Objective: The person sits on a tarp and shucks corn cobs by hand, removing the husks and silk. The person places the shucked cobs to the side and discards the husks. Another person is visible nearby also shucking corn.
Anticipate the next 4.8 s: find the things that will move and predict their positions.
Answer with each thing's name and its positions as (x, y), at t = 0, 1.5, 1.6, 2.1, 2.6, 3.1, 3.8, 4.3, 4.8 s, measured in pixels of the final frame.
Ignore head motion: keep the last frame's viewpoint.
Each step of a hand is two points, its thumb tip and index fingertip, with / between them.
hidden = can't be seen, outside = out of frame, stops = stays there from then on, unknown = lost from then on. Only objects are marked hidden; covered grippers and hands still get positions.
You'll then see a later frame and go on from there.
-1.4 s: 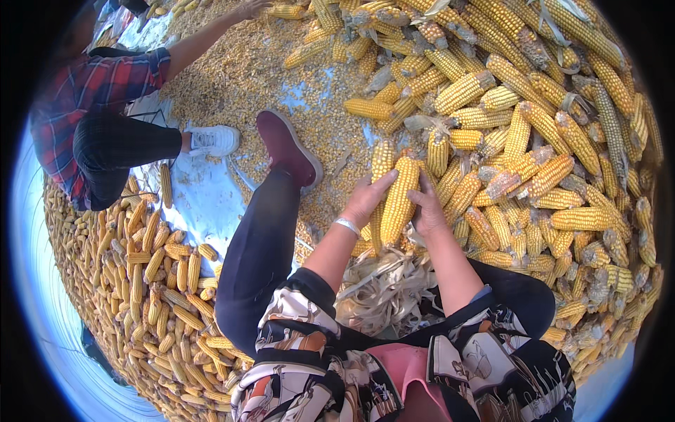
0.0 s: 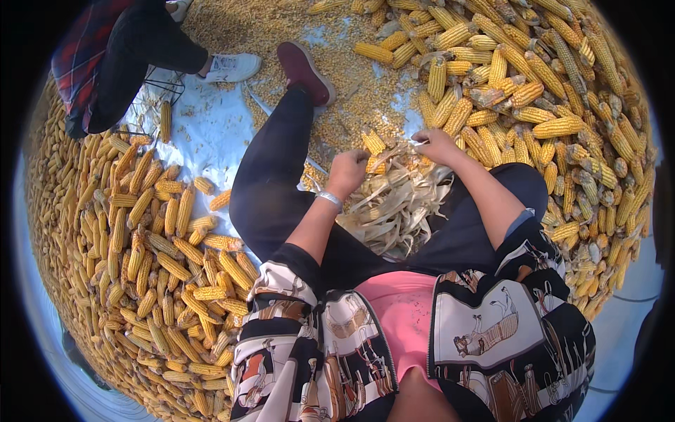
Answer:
short corn cob with husk scraps: (373, 145) (373, 170) (382, 157) (403, 204) hidden hidden hidden hidden hidden
corn cob with husk scraps: (424, 164) (412, 184) (421, 169) (423, 198) hidden hidden hidden hidden hidden
bunch of dry corn husks: (395, 206) (395, 206) (395, 206) (395, 206) (395, 206) (402, 222) (401, 220) (418, 206) (418, 206)
left hand: (362, 163)/(363, 157) (363, 176)/(367, 166) (377, 164)/(378, 160) (408, 205)/(415, 196) (123, 332)/(118, 323) (385, 242)/(378, 234) (380, 210)/(368, 200) (384, 170)/(388, 168) (403, 171)/(410, 171)
right hand: (415, 151)/(412, 136) (423, 186)/(419, 173) (419, 170)/(421, 150) (413, 191)/(403, 186) (185, 318)/(139, 261) (417, 201)/(415, 189) (423, 200)/(422, 183) (384, 219)/(384, 197) (382, 219)/(391, 189)

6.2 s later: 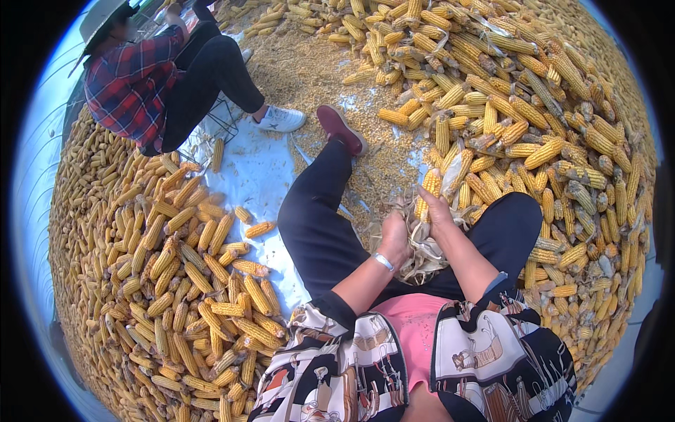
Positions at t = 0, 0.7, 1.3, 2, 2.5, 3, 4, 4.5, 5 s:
large ear of corn with husk: (426, 197) (410, 213) (411, 215) (443, 186) (442, 215) (494, 170) (505, 139) (492, 142) (495, 139)
orange-yellow corn cob: (514, 132) (514, 132) (514, 132) (514, 132) (514, 132) (514, 132) (499, 114) (492, 112) (486, 106)
bunch of dry corn husks: (422, 251) (422, 251) (422, 251) (413, 251) (406, 258) (413, 246) stops
left hand: (398, 205)/(410, 208) (396, 173)/(409, 176) (378, 181)/(391, 182) (432, 230)/(425, 215) (426, 254)/(412, 246) (396, 254)/(392, 236) (496, 127)/(496, 128) (489, 121)/(490, 125) (489, 117)/(492, 127)
right hand: (421, 188)/(421, 188) (415, 185)/(398, 188) (421, 194)/(407, 196) (445, 173)/(441, 166) (446, 181)/(431, 189) (502, 148)/(496, 149) (504, 130)/(506, 129) (494, 127)/(497, 126) (495, 122)/(493, 115)

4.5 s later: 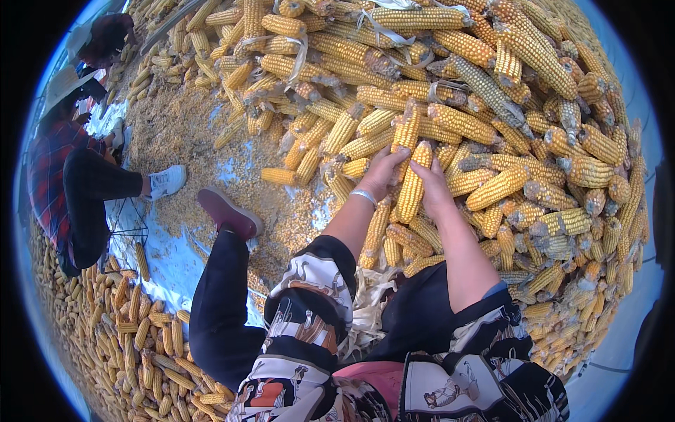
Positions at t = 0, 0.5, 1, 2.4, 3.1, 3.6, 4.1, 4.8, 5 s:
large ear of corn with husk: (413, 181) (415, 180) (386, 316) hidden hidden hidden hidden hidden hidden
orange-yellow corn cob: (405, 139) (391, 141) (343, 294) hidden hidden hidden hidden hidden hidden
yellow corn cob: hidden hidden hidden (361, 211) (346, 218) (330, 254) (342, 334) hidden hidden
pale yellow corn cob: hidden hidden hidden (404, 207) (380, 207) (372, 226) (363, 308) hidden hidden
left hand: (404, 149)/(408, 150) (399, 151)/(410, 158) (360, 292)/(378, 287) (341, 246)/(338, 241) (356, 214)/(353, 210) (316, 237)/(342, 241) (334, 317)/(355, 313) (194, 367)/(200, 356) (317, 345)/(321, 335)
right hand: (411, 162)/(419, 150) (410, 159)/(410, 137) (370, 291)/(360, 291) (400, 233)/(406, 228) (373, 220)/(390, 220) (372, 212)/(370, 217) (352, 311)/(349, 306) (241, 375)/(244, 364) (347, 333)/(349, 317)

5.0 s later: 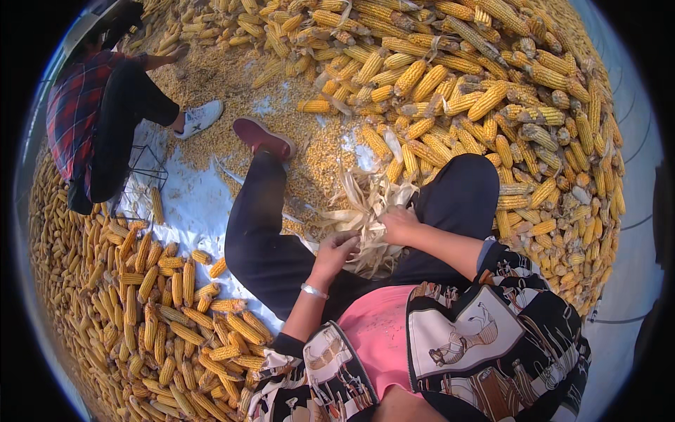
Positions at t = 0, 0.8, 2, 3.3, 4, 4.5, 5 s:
pair of yellow corn cobs: (402, 165) (401, 156) (409, 148) hidden hidden hidden hidden
small golden corn cob: (313, 107) (313, 107) (313, 107) (313, 107) (313, 107) (315, 120) (368, 79)
plump golden corn cob: (410, 77) (410, 77) (410, 77) (410, 77) (410, 77) (413, 65) (399, 91)
left hand: (355, 239)/(357, 234) (405, 194)/(395, 197) (387, 153)/(374, 152) (174, 271)/(176, 263) (318, 125)/(318, 112) (323, 125)/(317, 121) (370, 72)/(368, 73)
right hand: (380, 234)/(381, 220) (401, 172)/(411, 163) (413, 150)/(403, 153) (233, 257)/(221, 235) (424, 98)/(404, 81) (410, 73)/(413, 57) (412, 74)/(399, 84)

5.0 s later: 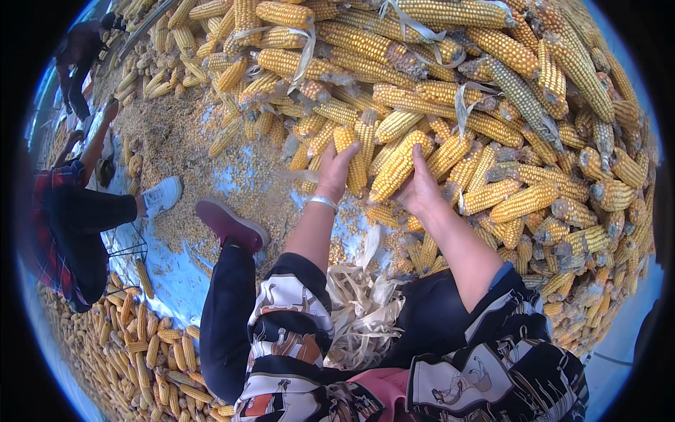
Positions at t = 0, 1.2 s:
small golden corn cob: (351, 160) (187, 415)
plump golden corn cob: (399, 167) (168, 417)
left hand: (356, 143)/(354, 137) (181, 407)/(171, 390)
right hand: (418, 144)/(398, 150) outside/(148, 396)

